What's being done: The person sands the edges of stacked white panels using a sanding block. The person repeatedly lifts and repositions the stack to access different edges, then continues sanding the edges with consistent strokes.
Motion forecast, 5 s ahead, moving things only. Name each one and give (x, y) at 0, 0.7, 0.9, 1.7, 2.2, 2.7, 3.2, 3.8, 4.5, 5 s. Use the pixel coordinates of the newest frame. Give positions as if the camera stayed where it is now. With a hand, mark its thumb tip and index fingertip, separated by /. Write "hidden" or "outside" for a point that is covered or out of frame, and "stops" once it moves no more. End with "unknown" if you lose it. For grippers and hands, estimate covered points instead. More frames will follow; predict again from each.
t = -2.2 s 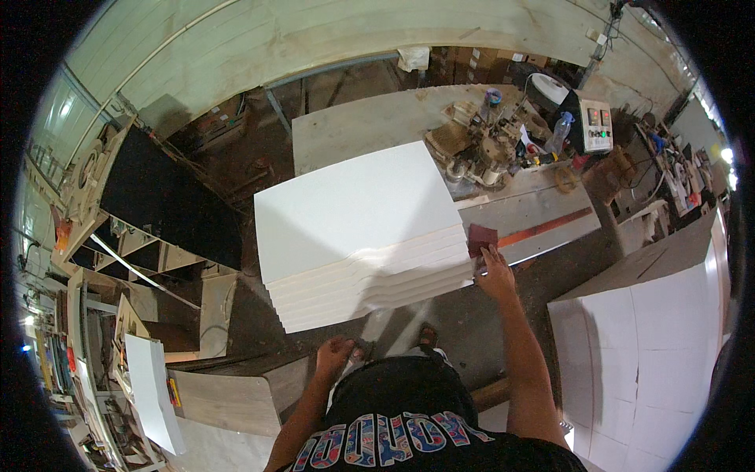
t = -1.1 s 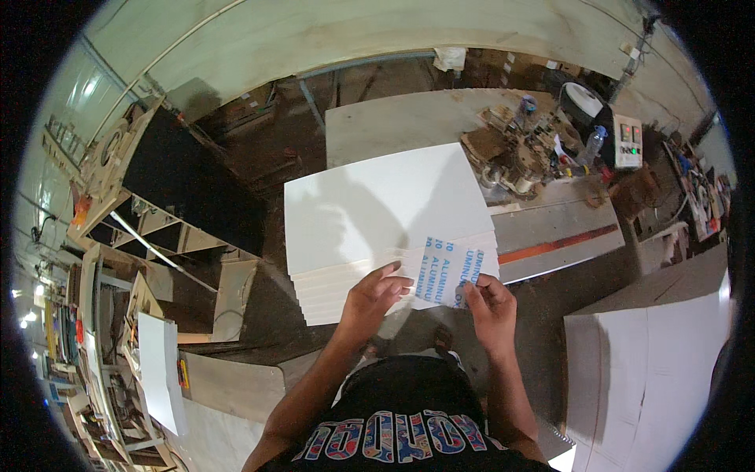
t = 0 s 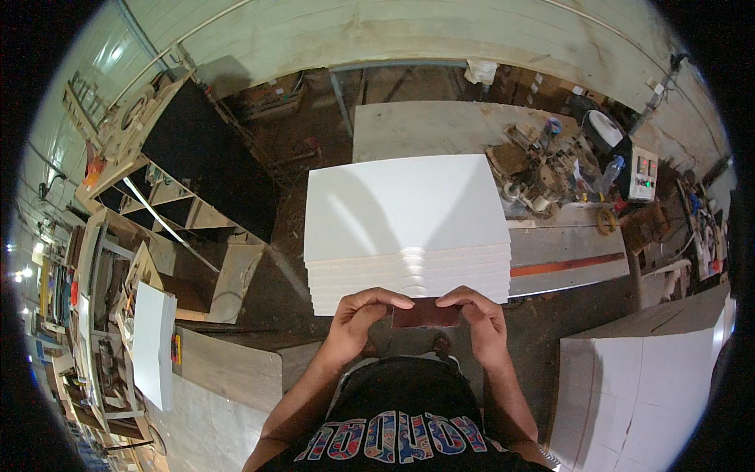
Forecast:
reddish-brown sandpaper piece: (425, 313) (421, 317) (420, 317) (418, 290) (427, 298) (426, 299) (427, 302) (421, 310) stops
left hand: (386, 308)/(406, 305) (417, 322)/(419, 305) (416, 321)/(417, 309) (410, 297)/(409, 303) (418, 308)/(414, 305) (420, 322)/(420, 307) (418, 319)/(420, 312) (415, 305)/(410, 302) (412, 316)/(411, 311) (410, 327)/(411, 314)
right hand: (454, 307)/(441, 304) (433, 321)/(428, 309) (431, 319)/(427, 304) (424, 296)/(425, 289) (432, 294)/(431, 300) (439, 293)/(437, 296) (438, 295)/(438, 299) (423, 310)/(424, 311) (427, 304)/(430, 306) (426, 307)/(429, 306)

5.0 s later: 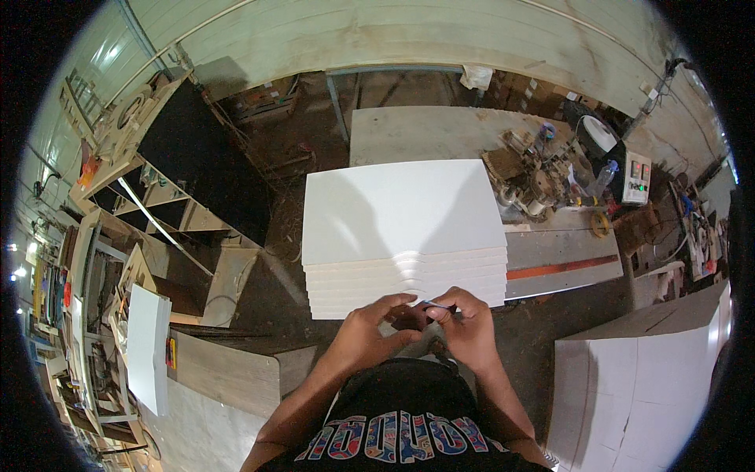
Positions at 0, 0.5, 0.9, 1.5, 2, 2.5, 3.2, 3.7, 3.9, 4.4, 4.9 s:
reddish-brown sandpaper piece: (419, 315) (396, 331) (376, 336) (338, 334) (412, 325) (424, 251) (420, 252) (426, 282) (417, 266) (430, 297) (432, 281)
left hand: (412, 328)/(412, 316) (386, 318)/(378, 316) (360, 321)/(362, 320) (316, 311)/(326, 315) (382, 247)/(377, 231) (391, 222)/(383, 199) stops
right hand: (428, 309)/(431, 308) (398, 332)/(388, 303) (388, 335)/(369, 328) (351, 329)/(329, 336) (407, 330)/(410, 315) (419, 262)/(420, 244) (411, 270)/(419, 253) (417, 293)/(422, 275) (411, 279)/(417, 262) (422, 311)/(430, 297) (421, 290)/(430, 274)

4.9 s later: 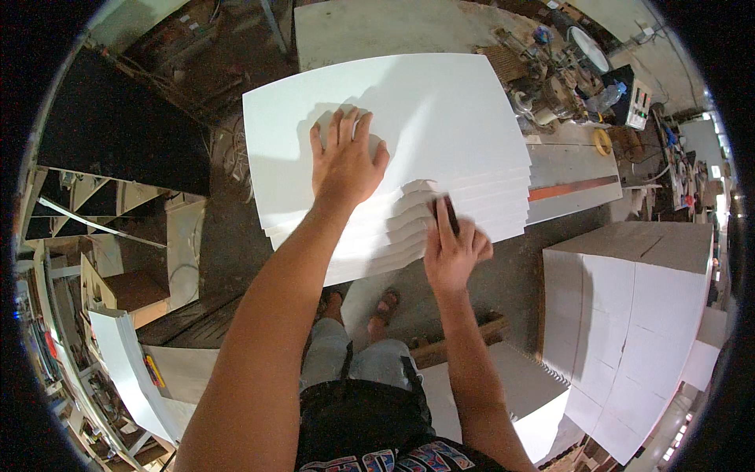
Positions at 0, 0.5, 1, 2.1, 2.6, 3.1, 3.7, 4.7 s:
reddish-brown sandpaper piece: (445, 215) (436, 291) (414, 210) (423, 232) (416, 176) (402, 186) (409, 287) (403, 226)
left hand: (380, 146)/(364, 113) (378, 147)/(364, 114) (373, 144)/(364, 115) (370, 140)/(366, 116) (369, 144)/(364, 116) (370, 141)/(364, 116) stops
right hand: (431, 228)/(441, 206) (427, 290)/(435, 274) (404, 225)/(412, 202) (411, 244)/(418, 222) (424, 191)/(420, 164) (410, 203)/(403, 179) (423, 289)/(409, 279) (417, 234)/(404, 220)

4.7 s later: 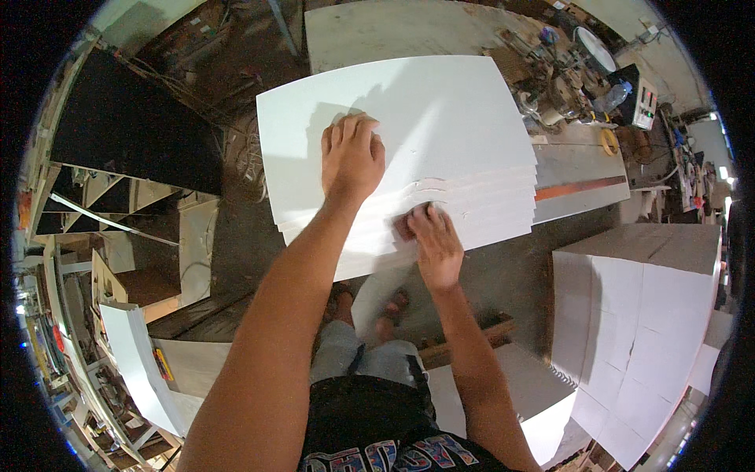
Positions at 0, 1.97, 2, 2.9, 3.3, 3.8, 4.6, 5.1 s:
reddish-brown sandpaper piece: (412, 223) (403, 308) (402, 310) (371, 314) (357, 314) (338, 314) (423, 280) (427, 249)
right hand: (425, 232)/(412, 218) (404, 315)/(397, 303) (402, 318)/(397, 306) (376, 308)/(378, 309) (365, 311)/(368, 309) (333, 347)/(341, 327) (411, 285)/(416, 269) (425, 255)/(428, 241)

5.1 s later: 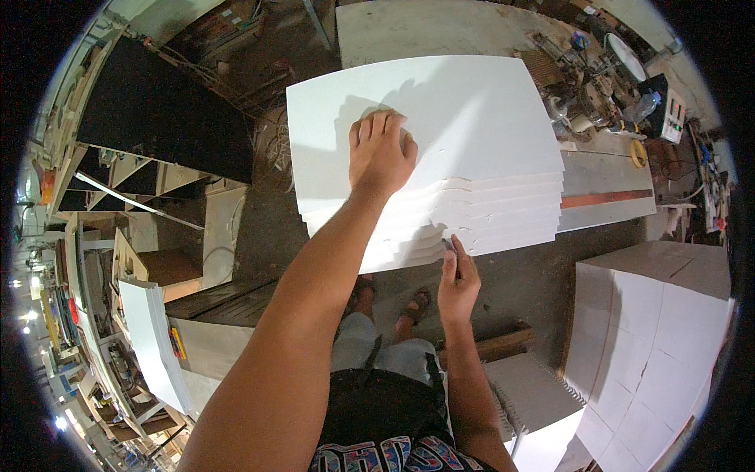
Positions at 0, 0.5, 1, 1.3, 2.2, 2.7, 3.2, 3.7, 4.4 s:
reddish-brown sandpaper piece: (449, 249) (453, 231) (449, 191) (417, 227) (428, 225) (428, 249) (424, 260) (430, 264) (424, 273)
right hand: (447, 255)/(451, 242) (452, 242)/(456, 223) (441, 205)/(453, 174) (416, 237)/(422, 207) (424, 238)/(429, 208) (428, 258)/(431, 231) (420, 268)/(425, 244) (428, 276)/(434, 250) (418, 283)/(428, 258)

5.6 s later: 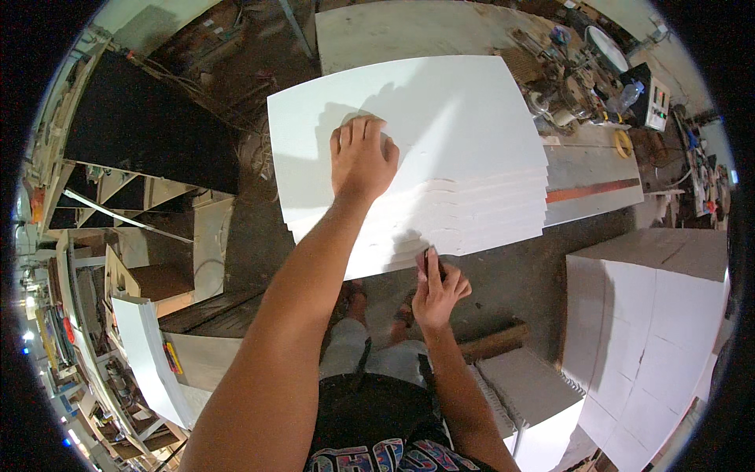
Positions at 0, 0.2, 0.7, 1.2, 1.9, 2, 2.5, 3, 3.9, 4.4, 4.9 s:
reddish-brown sandpaper piece: (427, 263) (429, 231) (450, 244) (419, 292) (415, 290) (428, 278) (398, 307) (587, 233) (557, 167) stops
stack of white panels: (407, 151) (407, 151) (407, 151) (407, 151) (407, 151) (407, 151) (407, 151) (407, 151) (409, 148) (409, 166) (413, 178)
left hand: (388, 143)/(379, 121) (387, 144)/(379, 121) (385, 143)/(377, 121) (386, 140)/(377, 120) (384, 141)/(375, 120) (384, 141)/(375, 120) (380, 142)/(371, 122) (381, 145)/(374, 124) (309, 165)/(277, 176) (312, 207)/(284, 222) (301, 215)/(298, 215)
right hand: (421, 270)/(429, 248) (422, 248)/(432, 225) (441, 255)/(453, 234) (417, 298)/(424, 279) (413, 296)/(420, 276) (422, 287)/(431, 267) (400, 316)/(403, 294) (571, 238)/(583, 228) (513, 133)/(516, 140) (524, 163)/(521, 163) (518, 175)/(518, 171)

